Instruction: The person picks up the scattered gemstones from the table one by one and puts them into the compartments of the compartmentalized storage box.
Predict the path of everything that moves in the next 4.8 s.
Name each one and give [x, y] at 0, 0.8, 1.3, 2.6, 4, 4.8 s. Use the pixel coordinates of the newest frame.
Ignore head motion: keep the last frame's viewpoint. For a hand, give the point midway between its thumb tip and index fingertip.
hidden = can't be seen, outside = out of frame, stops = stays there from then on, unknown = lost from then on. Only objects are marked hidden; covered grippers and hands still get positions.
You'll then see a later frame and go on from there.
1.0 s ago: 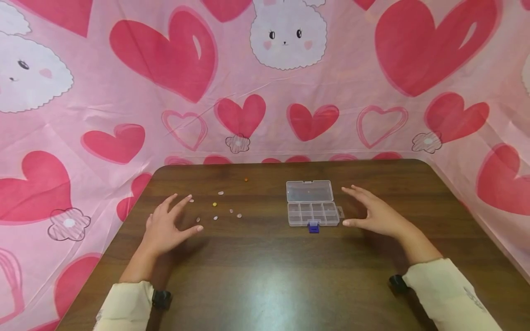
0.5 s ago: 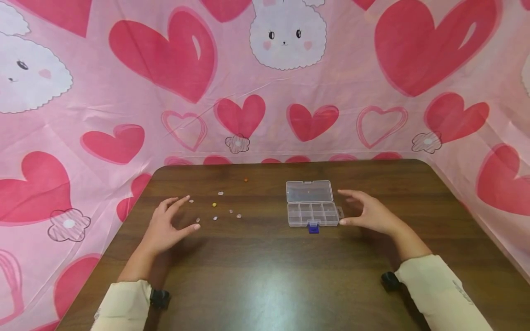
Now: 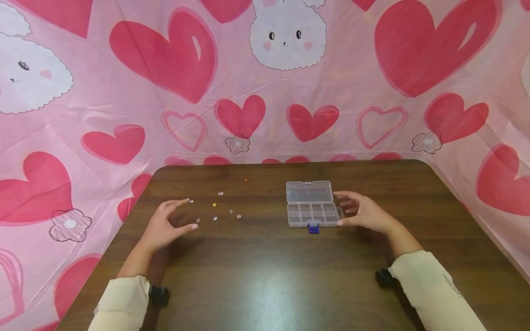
dark gray gemstone: [198, 221] [198, 221] [198, 221] [198, 221] [212, 214] [225, 213]
left hand: [190, 215] [194, 222] [195, 221] [197, 223] [211, 215] [224, 215]

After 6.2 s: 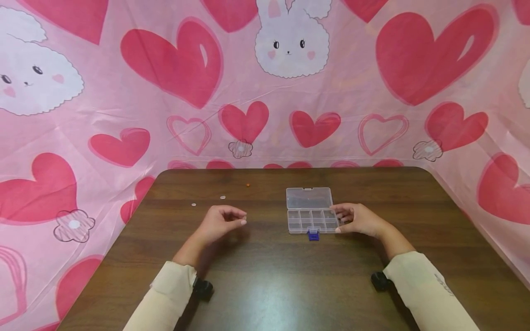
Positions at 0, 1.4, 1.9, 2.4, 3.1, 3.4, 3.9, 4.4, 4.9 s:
left hand: [245, 221] [264, 221] [272, 220] [280, 220] [288, 219] [291, 218] [291, 216] [288, 216] [278, 215]

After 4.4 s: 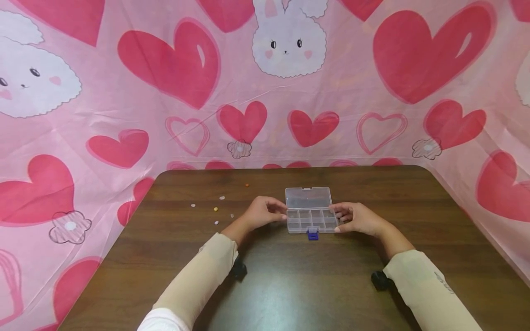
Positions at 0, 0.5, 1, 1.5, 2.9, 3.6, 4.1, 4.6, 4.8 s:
left hand: [286, 216] [276, 215] [272, 219] [265, 218] [241, 221] [239, 224] [240, 225] [244, 224] [247, 223]

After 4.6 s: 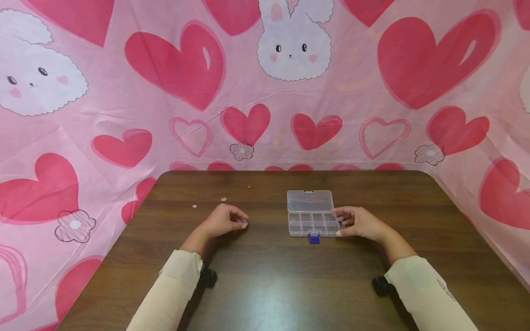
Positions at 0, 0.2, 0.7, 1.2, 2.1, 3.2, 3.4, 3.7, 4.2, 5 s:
pale pink gemstone: [246, 223] [249, 222] [256, 220] [263, 218] [277, 218] [296, 214] [299, 214] [302, 215] [305, 217] [309, 220]
left hand: [246, 226] [249, 224] [255, 221] [263, 220] [277, 220] [297, 217] [300, 217] [303, 218] [305, 218] [297, 218]

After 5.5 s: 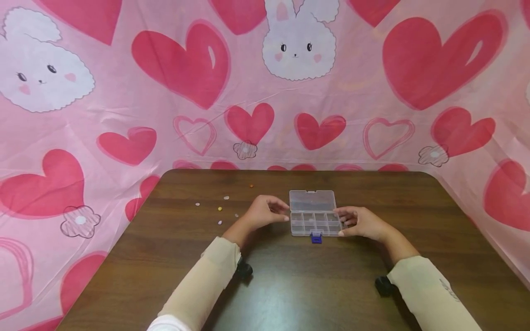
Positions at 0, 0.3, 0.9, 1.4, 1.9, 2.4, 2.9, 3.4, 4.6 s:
left hand: [288, 216] [284, 216] [276, 217] [270, 216] [259, 217] [249, 218] [238, 217] [230, 218] [219, 225]

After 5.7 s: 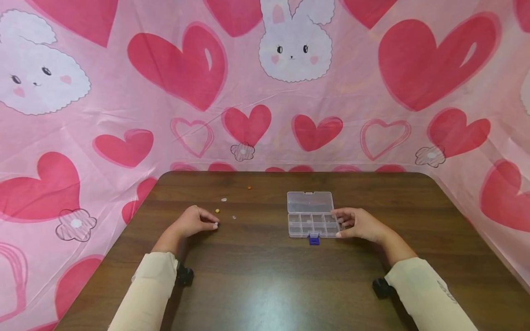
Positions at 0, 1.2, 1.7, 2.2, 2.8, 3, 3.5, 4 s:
white lavender gemstone: [217, 224] [227, 223] [235, 222] [243, 222] [255, 223] [259, 223] [268, 222] [277, 221]
left hand: [216, 227] [226, 225] [234, 224] [243, 224] [255, 224] [259, 224] [269, 223] [278, 223]

